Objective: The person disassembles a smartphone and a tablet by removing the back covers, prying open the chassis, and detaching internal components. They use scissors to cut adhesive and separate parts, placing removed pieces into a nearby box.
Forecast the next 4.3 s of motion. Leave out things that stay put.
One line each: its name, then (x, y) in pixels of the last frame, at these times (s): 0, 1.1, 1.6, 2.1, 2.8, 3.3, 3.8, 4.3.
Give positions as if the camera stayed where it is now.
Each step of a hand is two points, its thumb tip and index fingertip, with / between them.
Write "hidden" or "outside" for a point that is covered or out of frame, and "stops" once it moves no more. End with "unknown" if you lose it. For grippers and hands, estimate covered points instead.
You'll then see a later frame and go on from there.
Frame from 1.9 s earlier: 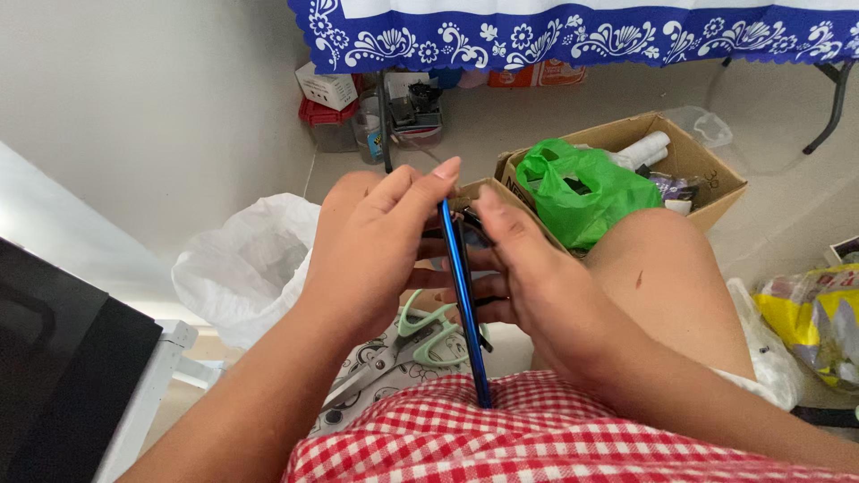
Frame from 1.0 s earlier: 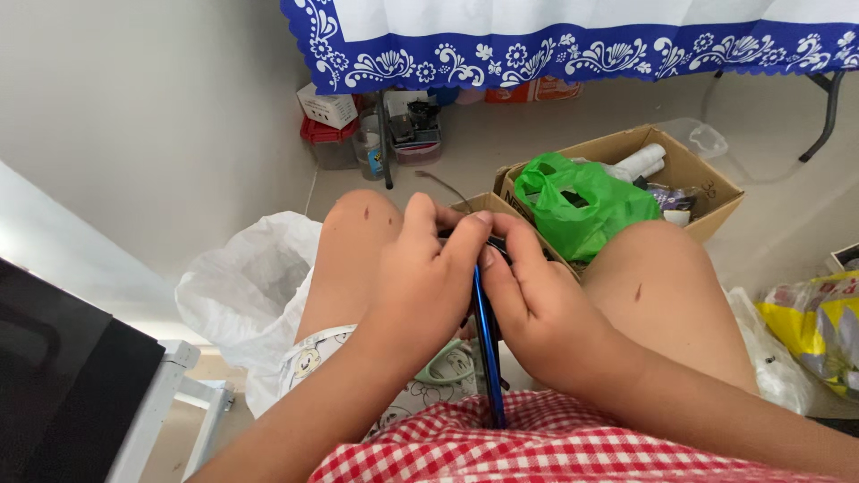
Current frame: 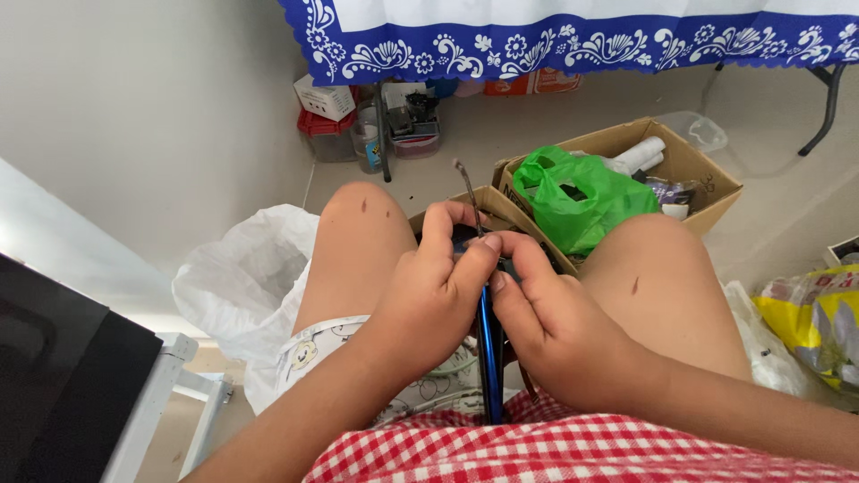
blue smartphone frame: (487, 335) (471, 327) (462, 317) (458, 315) (469, 327) (484, 331) (490, 334) (491, 337)
left hand: (489, 242)/(474, 224) (456, 205)/(453, 236) (428, 183)/(447, 218) (424, 180)/(434, 227) (470, 189)/(454, 231) (486, 220)/(480, 236) (502, 246)/(500, 246) (503, 258)/(505, 257)
right hand: (499, 282)/(486, 247) (524, 249)/(496, 237) (482, 262)/(471, 323) (486, 257)/(471, 266) (475, 237)/(428, 277) (490, 256)/(458, 277) (504, 278)/(489, 300) (515, 292)/(489, 304)

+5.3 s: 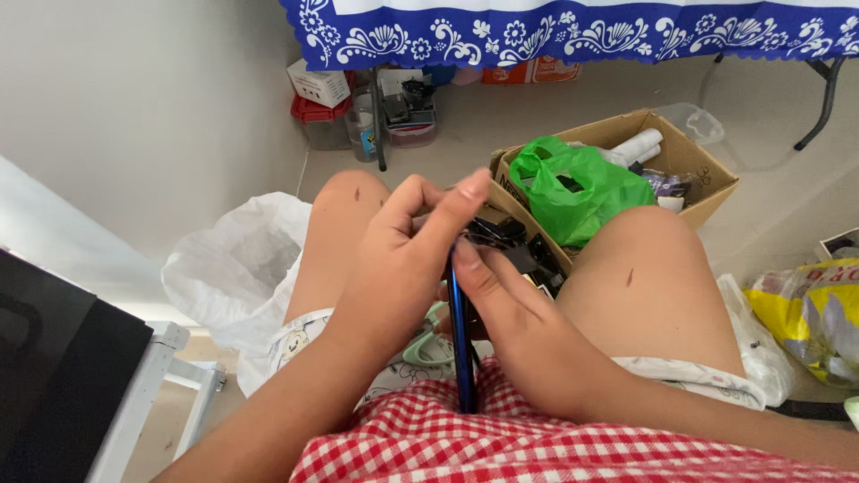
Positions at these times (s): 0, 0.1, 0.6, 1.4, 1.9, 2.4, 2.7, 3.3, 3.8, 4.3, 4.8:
blue smartphone frame: (459, 329) (461, 328) (485, 319) (500, 323) (497, 320) (491, 323) (488, 320) (486, 316) (478, 320) (470, 323) (466, 321)
left hand: (469, 191)/(458, 225) (474, 194)/(465, 219) (499, 236)/(487, 225) (531, 264)/(529, 234) (518, 259)/(518, 231) (513, 255)/(513, 229) (505, 250)/(506, 226) (506, 246)/(507, 222) (498, 243)/(498, 222) (487, 243)/(489, 222) (486, 240)/(490, 218)
right hand: (478, 260)/(441, 269) (473, 249)/(431, 257) (498, 279)/(461, 264) (530, 304)/(516, 278) (528, 300)/(496, 276) (530, 298)/(504, 281) (529, 296)/(503, 279) (530, 292)/(495, 270) (531, 296)/(497, 276) (531, 294)/(498, 280) (532, 283)/(493, 273)

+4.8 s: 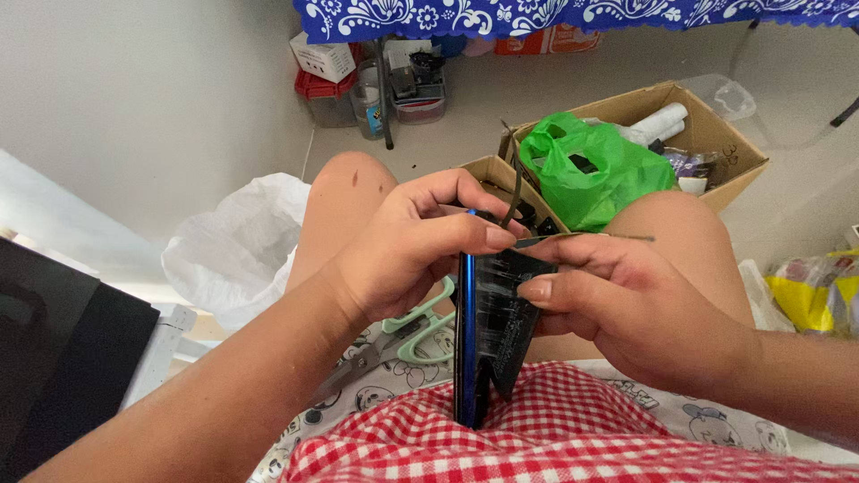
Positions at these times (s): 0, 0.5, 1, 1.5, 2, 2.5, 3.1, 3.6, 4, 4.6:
blue smartphone frame: (467, 322) (424, 304) (394, 304) (369, 304) (381, 309) (377, 286) (374, 275) (234, 215) (265, 264) hidden
black phone battery: (507, 319) (536, 300) (518, 326) (520, 280) (533, 201) (592, 127) hidden hidden hidden hidden
left hand: (489, 234)/(494, 210) (415, 168)/(454, 183) (351, 190)/(386, 194) (319, 226)/(354, 220) (341, 240)/(367, 237) (338, 233)/(367, 228) (318, 211)/(360, 211) (170, 231)/(202, 220) (233, 266)/(246, 268) (201, 283)/(192, 257)
right hand: (539, 281)/(498, 269) (585, 263)/(531, 251) (542, 293)/(509, 286) (537, 269)/(508, 265) (546, 196)/(552, 208) (594, 111)/(608, 113) (578, 187)/(590, 190) (526, 172)/(527, 170) (499, 252)/(504, 252) (501, 227)/(517, 209)

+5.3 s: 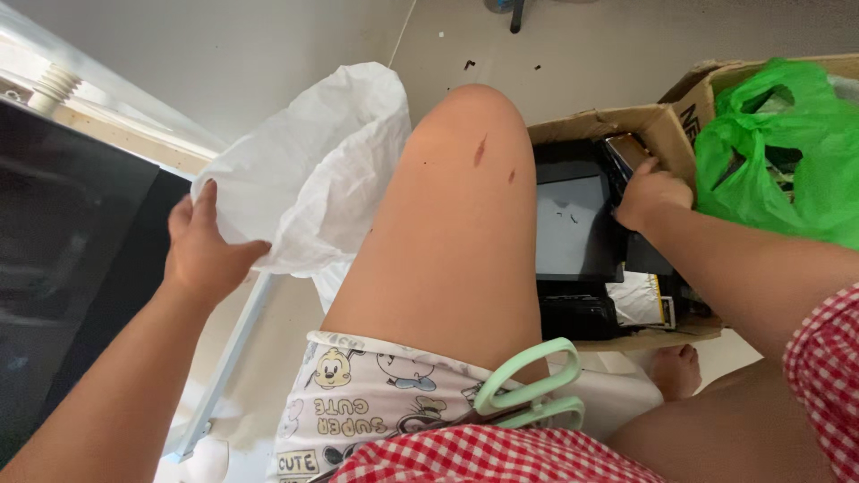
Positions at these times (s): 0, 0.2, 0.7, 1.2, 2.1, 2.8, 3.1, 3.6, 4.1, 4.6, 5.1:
white plastic bag: (306, 181) (308, 178) (193, 361) stops
silver-backed phone panel: hidden hidden (623, 151) (638, 191) (417, 107) (243, 74) (285, 149) (319, 215) hidden hidden hidden
opened phone with black battery: hidden hidden hidden hidden (463, 242) (53, 250) (67, 256) (85, 258) (85, 227) (238, 185) (500, 110)
black phone screen with orange ribbon: hidden hidden hidden hidden (476, 296) (157, 318) (166, 328) (179, 333) (190, 310) (279, 299) (261, 227)
blue phone chassis with orange ribbon: hidden hidden hidden hidden (276, 430) outside outside outside hidden hidden hidden
left hand: (263, 248)/(202, 183) (253, 233)/(208, 192) (251, 231)/(217, 197) (265, 142)/(242, 99) (315, 103)/(431, 54) outside/(65, 196) outside/(71, 200) outside/(70, 182) outside/(64, 151) (63, 170)/(172, 125) (89, 175)/(154, 139)
right hand: (617, 211)/(658, 154) (624, 215)/(647, 155) (637, 193)/(622, 179) (675, 183)/(659, 168) (615, 221)/(528, 149) (264, 9)/(270, 33) (282, 113)/(287, 121) (307, 185)/(320, 194) (156, 156)/(212, 165) (287, 253)/(346, 176) (578, 115)/(525, 98)

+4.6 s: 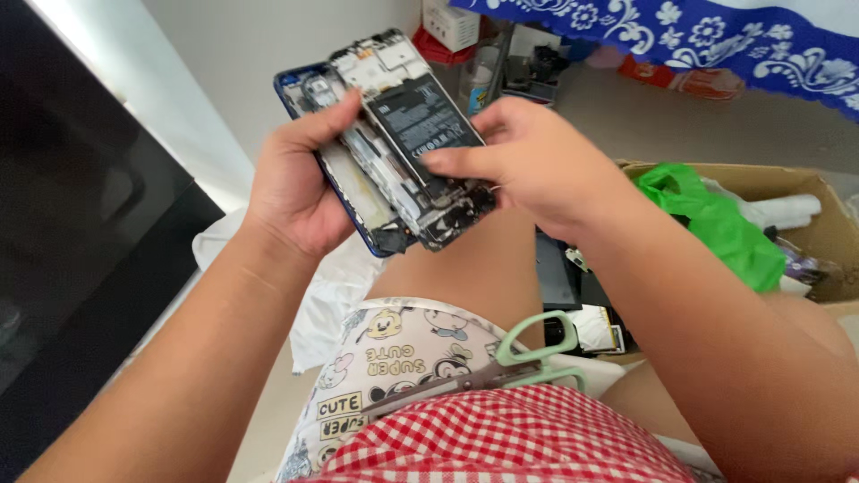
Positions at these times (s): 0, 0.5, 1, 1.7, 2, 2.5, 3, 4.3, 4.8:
white plastic bag: (322, 288) (322, 288) (322, 288) (322, 288) (322, 288) (322, 288) (340, 230) (337, 229) (327, 236)
opened phone with black battery: (413, 123) (543, 114) (472, 140) (448, 171) (451, 173) (448, 177) (461, 160) (485, 157) (488, 151)
black phone screen with orange ribbon: (409, 201) (411, 157) (254, 131) (269, 163) (265, 175) (349, 221) (337, 130) (307, 193) (331, 209)
blue phone chassis with orange ribbon: (342, 161) (344, 176) (214, 109) (258, 144) (294, 156) (389, 255) stops
left hand: (347, 92)/(391, 87) (344, 102)/(370, 96) (258, 110)/(246, 88) (192, 114)/(261, 113) (227, 113)/(270, 102) (338, 188)/(337, 190) (347, 162)/(356, 159) (284, 208)/(285, 197) (336, 244)/(312, 234)
right hand: (435, 162)/(455, 139) (585, 113)/(554, 111) (511, 156)/(487, 148) (483, 186)/(461, 177) (484, 191)/(460, 180) (480, 187)/(462, 179) (494, 184)/(469, 174) (506, 178)/(481, 172) (510, 175)/(484, 167)

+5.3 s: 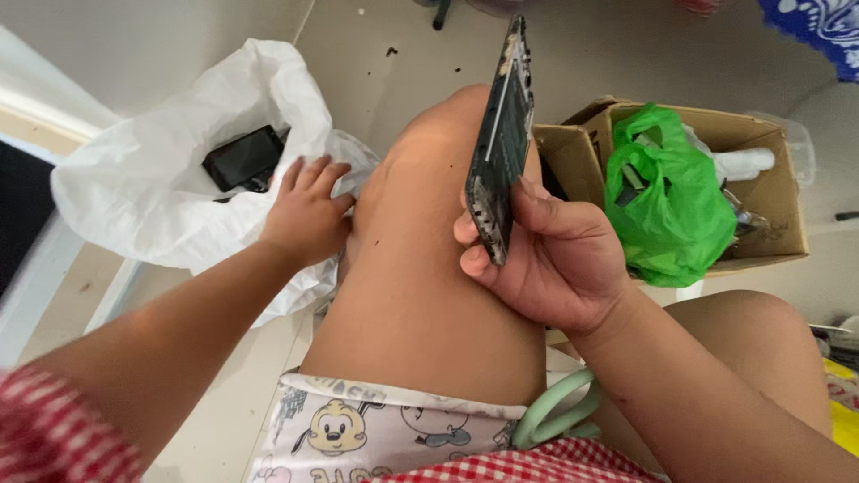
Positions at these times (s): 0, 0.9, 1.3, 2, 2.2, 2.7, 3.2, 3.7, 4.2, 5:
scissors with mint green handles: (550, 416) (550, 416) (550, 416) (550, 416) (550, 416) (550, 416) outside outside (573, 481) (595, 434)
white plastic bag: (208, 174) (256, 206) (248, 206) (256, 219) (267, 259) (235, 446) stops
opened phone with black battery: (499, 141) (508, 144) (517, 150) (519, 172) (488, 206) (530, 375) (523, 374) (488, 363) (492, 358) (486, 331)
blue phone chassis with orange ribbon: (311, 193) (286, 78) (215, 114) hidden hidden hidden hidden hidden hidden hidden
left hand: (349, 222)/(350, 204) (234, 141)/(229, 144) (164, 163)/(160, 162) (273, 203)/(257, 195) (284, 152)/(270, 154) (448, 225)/(637, 321) (456, 243)/(615, 326) (397, 234)/(588, 298) (413, 229)/(592, 295) (354, 238)/(564, 236)
right hand: (528, 185)/(487, 176) (535, 196)/(494, 183) (542, 204)/(506, 171) (537, 222)/(510, 162) (513, 265)/(476, 181) (589, 393)/(551, 415) outside outside outside (637, 480)/outside

